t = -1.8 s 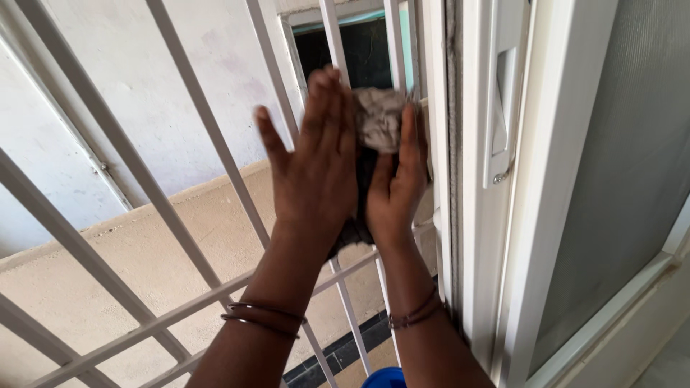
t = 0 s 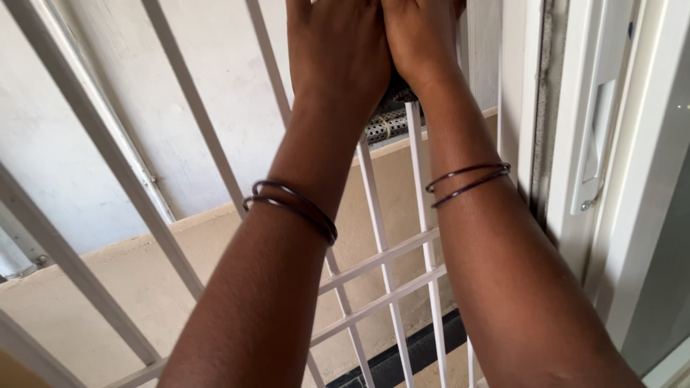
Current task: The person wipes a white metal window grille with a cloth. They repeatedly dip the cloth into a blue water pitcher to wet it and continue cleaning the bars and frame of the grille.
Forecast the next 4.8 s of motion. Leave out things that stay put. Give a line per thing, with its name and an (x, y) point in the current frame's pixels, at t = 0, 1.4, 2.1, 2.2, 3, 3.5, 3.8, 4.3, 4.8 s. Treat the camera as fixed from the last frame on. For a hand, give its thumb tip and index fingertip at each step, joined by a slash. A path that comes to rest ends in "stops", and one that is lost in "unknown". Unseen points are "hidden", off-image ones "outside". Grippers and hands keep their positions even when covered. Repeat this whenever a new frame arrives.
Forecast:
beige and dark striped cloth: (395, 88) (332, 154) (366, 256) (364, 271) (307, 233) (267, 258) (224, 160) (268, 248) (247, 306)
left hand: (378, 27)/(372, 11) (304, 104)/(297, 65) (345, 299)/(345, 266) (336, 313)/(332, 277) (288, 268)/(285, 227) (247, 288)/(233, 252) (182, 141)/(172, 103) (250, 289)/(242, 244) (226, 343)/(215, 308)
right hand: outside (323, 81)/(317, 67) (374, 277)/(373, 255) (363, 295)/(364, 272) (305, 257)/(297, 231) (259, 301)/(247, 260) (222, 149)/(191, 111) (268, 283)/(250, 252) (230, 352)/(217, 315)

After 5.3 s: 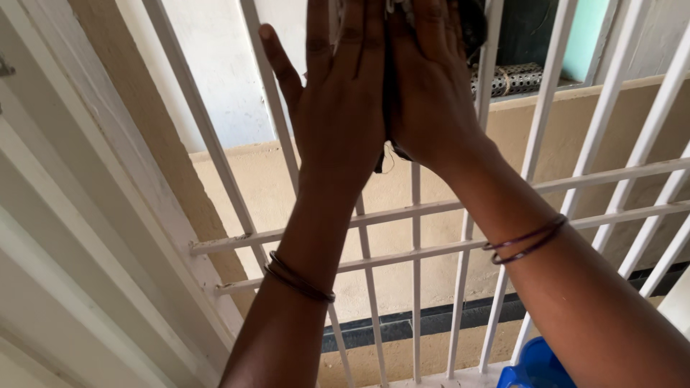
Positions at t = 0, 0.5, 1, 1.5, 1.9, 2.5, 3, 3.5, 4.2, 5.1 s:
beige and dark striped cloth: (397, 27) (409, 174) (365, 181) (312, 47) (314, 211) (245, 70) (183, 11) (260, 227) (324, 249) (529, 210)
left hand: (363, 63)/(372, 5) (382, 228)/(387, 189) (338, 213)/(324, 178) (292, 95)/(231, 55) (281, 257)/(236, 229) (234, 97)/(141, 64) (199, 22)/outside (242, 265)/(180, 253) (329, 283)/(293, 257) (495, 251)/(494, 211)
right hand: (389, 67)/(390, 13) (409, 209)/(401, 192) (338, 227)/(339, 182) (301, 99)/(306, 71) (308, 250)/(327, 222) (200, 163)/(235, 63) (138, 47)/outside (275, 238)/(288, 239) (330, 286)/(325, 272) (510, 244)/(516, 215)

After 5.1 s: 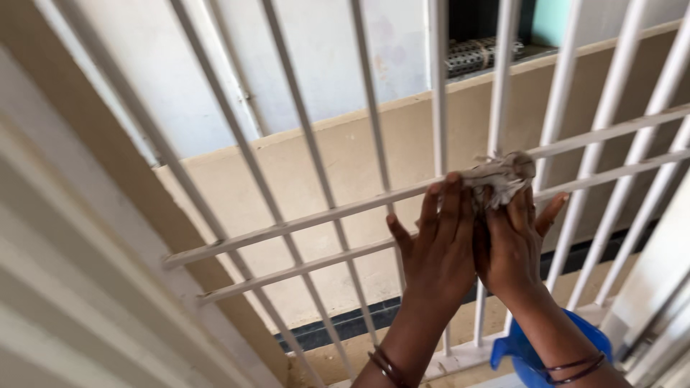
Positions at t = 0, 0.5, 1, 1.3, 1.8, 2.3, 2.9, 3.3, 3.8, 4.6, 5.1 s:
beige and dark striped cloth: (494, 183) (468, 226) (595, 179) (616, 181) (636, 173) (593, 175) (510, 159) (506, 145) (473, 215) (363, 241) (361, 266)
left hand: (465, 227)/(460, 188) (442, 261)/(435, 232) (558, 219)/(552, 180) (584, 226)/(608, 191) (591, 216)/(605, 187) (557, 215)/(558, 189) (486, 192)/(478, 160) (481, 181)/(472, 152) (432, 243)/(434, 220) (344, 260)/(327, 238) (374, 341)/(357, 296)
right hand: (479, 218)/(482, 189) (486, 258)/(475, 233) (581, 210)/(588, 181) (622, 230)/(604, 182) (626, 207)/(638, 174) (565, 191)/(572, 163) (502, 221)/(511, 164) (488, 201)/(488, 138) (465, 245)/(480, 209) (343, 285)/(359, 231) (363, 317)/(351, 278)

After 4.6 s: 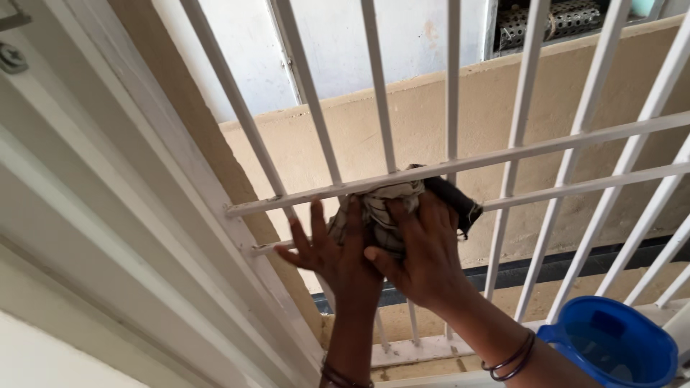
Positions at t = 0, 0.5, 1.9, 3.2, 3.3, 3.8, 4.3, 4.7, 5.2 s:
beige and dark striped cloth: (394, 210) (389, 235) (278, 233) (377, 225) (419, 214) (444, 210) (624, 165) (642, 163) outside
left hand: (371, 228)/(356, 205) (395, 311)/(382, 266) (285, 303)/(264, 269) (441, 299)/(377, 241) (486, 301)/(419, 236) (465, 268)/(449, 229) (611, 213)/(642, 170) (611, 215)/(635, 180) outside
right hand: (369, 252)/(391, 200) (386, 286)/(377, 247) (278, 284)/(269, 263) (397, 251)/(392, 232) (439, 234)/(439, 218) (463, 238)/(463, 229) (636, 183)/(642, 172) (630, 211)/(644, 179) (683, 188)/outside

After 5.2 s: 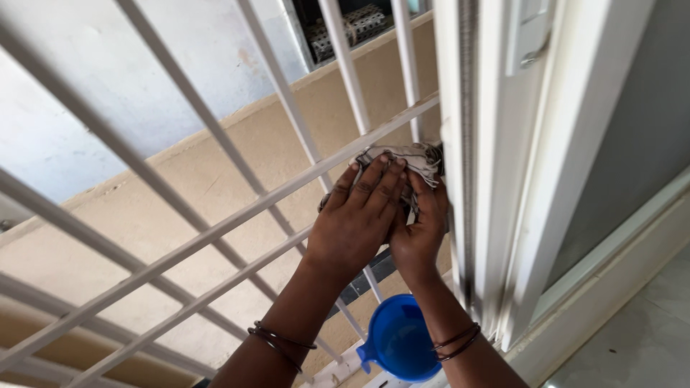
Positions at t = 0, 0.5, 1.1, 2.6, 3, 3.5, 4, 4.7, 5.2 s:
beige and dark striped cloth: (401, 170) (335, 223) (303, 310) (267, 362) outside outside outside outside outside
left hand: (387, 212)/(397, 176) (314, 271)/(324, 247) (295, 341)/(297, 322) outside/(243, 360) outside outside outside outside outside
right hand: (395, 199)/(407, 172) (338, 238)/(343, 223) (309, 327)/(297, 303) (271, 378)/(270, 370) outside outside outside outside outside

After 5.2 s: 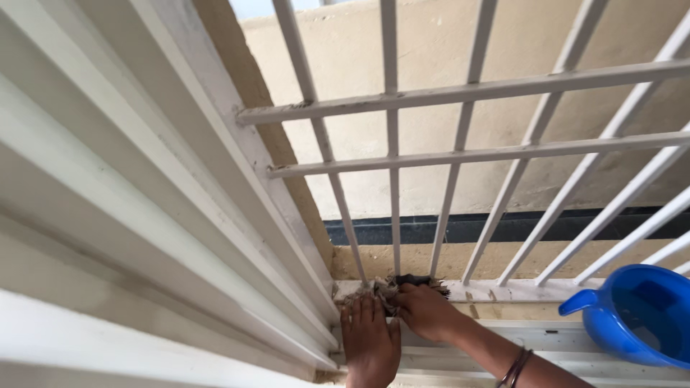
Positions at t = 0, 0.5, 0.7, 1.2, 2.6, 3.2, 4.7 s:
beige and dark striped cloth: (388, 291) (389, 287) (434, 287) (454, 290) (522, 288) (633, 176) outside
left hand: (395, 321)/(375, 297) (406, 319)/(379, 289) (471, 325)/(433, 294) (466, 345)/(436, 298) (505, 349)/(495, 300) (594, 217)/(599, 180) outside
right hand: (400, 311)/(390, 305) (380, 323)/(395, 306) (426, 327)/(447, 310) (445, 336)/(454, 308) (513, 316)/(512, 312) (622, 200)/(634, 192) outside

